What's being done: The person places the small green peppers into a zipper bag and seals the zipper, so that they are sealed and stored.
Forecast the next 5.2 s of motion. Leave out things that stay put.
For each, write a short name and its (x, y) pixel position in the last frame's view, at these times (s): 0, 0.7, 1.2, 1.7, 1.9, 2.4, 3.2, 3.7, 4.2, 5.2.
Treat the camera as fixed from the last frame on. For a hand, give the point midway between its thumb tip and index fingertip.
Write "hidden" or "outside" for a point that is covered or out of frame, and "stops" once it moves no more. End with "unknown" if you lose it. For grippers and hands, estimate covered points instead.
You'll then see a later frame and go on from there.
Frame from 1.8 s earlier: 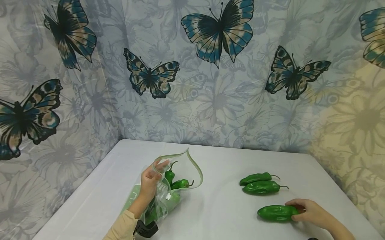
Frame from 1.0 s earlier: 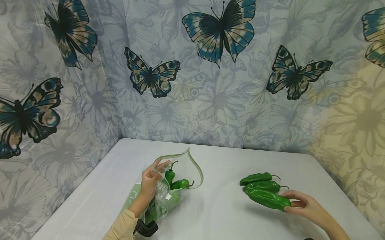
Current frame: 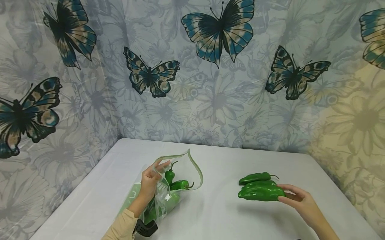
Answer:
green pepper: (262, 194) (259, 194) (255, 191) (249, 182) (244, 180) (234, 173) (220, 165) (208, 165) (200, 170) (182, 177)
left hand: (168, 168) (167, 173) (166, 171) (165, 175) (166, 172) (167, 172) (166, 176) (167, 175) (168, 169) (167, 176)
right hand: (283, 191) (280, 192) (275, 189) (268, 183) (264, 180) (253, 172) (239, 166) (225, 164) (216, 169) (197, 174)

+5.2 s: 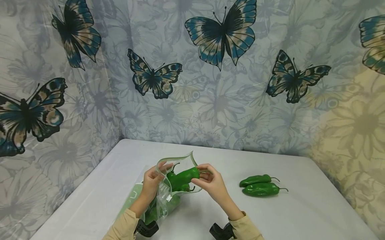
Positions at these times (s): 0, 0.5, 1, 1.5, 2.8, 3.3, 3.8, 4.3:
green pepper: (184, 177) (182, 182) (181, 186) (181, 186) (175, 188) (172, 190) (170, 192) (168, 191)
right hand: (199, 175) (194, 180) (193, 184) (193, 182) (190, 184) (187, 182) (186, 174) (193, 174)

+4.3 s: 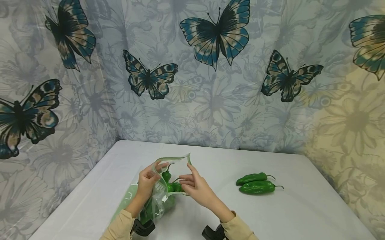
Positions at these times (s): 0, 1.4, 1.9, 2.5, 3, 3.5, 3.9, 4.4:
right hand: (189, 173) (277, 175) (276, 183) (278, 185) (277, 189) (276, 190) (279, 184) (277, 182)

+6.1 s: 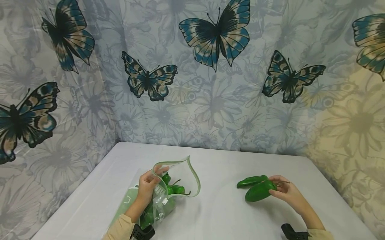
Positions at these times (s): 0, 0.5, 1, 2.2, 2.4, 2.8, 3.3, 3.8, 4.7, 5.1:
plump green pepper: (260, 191) (260, 192) (257, 191) (243, 178) (236, 176) (229, 174) (221, 173) (208, 172) (198, 180) (191, 184)
right hand: (275, 186) (274, 188) (271, 187) (258, 173) (253, 171) (246, 170) (239, 169) (226, 169) (214, 175) (208, 179)

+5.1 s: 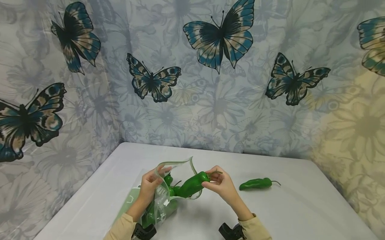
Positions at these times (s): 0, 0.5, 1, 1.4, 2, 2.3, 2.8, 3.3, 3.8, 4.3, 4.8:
plump green pepper: (193, 185) (192, 186) (188, 189) (185, 190) (183, 191) (181, 191) (177, 191) (176, 190) (172, 193) stops
right hand: (210, 180) (205, 181) (201, 183) (200, 185) (197, 187) (195, 187) (189, 187) (186, 187) (182, 190) (189, 186) (220, 167)

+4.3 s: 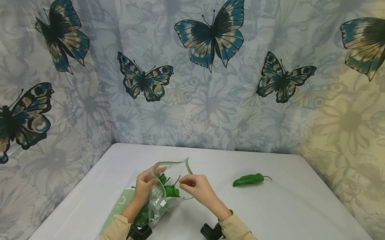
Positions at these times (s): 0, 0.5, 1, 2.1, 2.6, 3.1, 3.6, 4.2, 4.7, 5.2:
slender green pepper: (248, 179) (248, 179) (248, 179) (248, 179) (248, 179) (247, 180) (247, 177) (247, 175) (242, 173) (228, 173)
right hand: (184, 185) (214, 165) (242, 156) (264, 167) (262, 171) (265, 182) (264, 181) (262, 175) (258, 172) (247, 170)

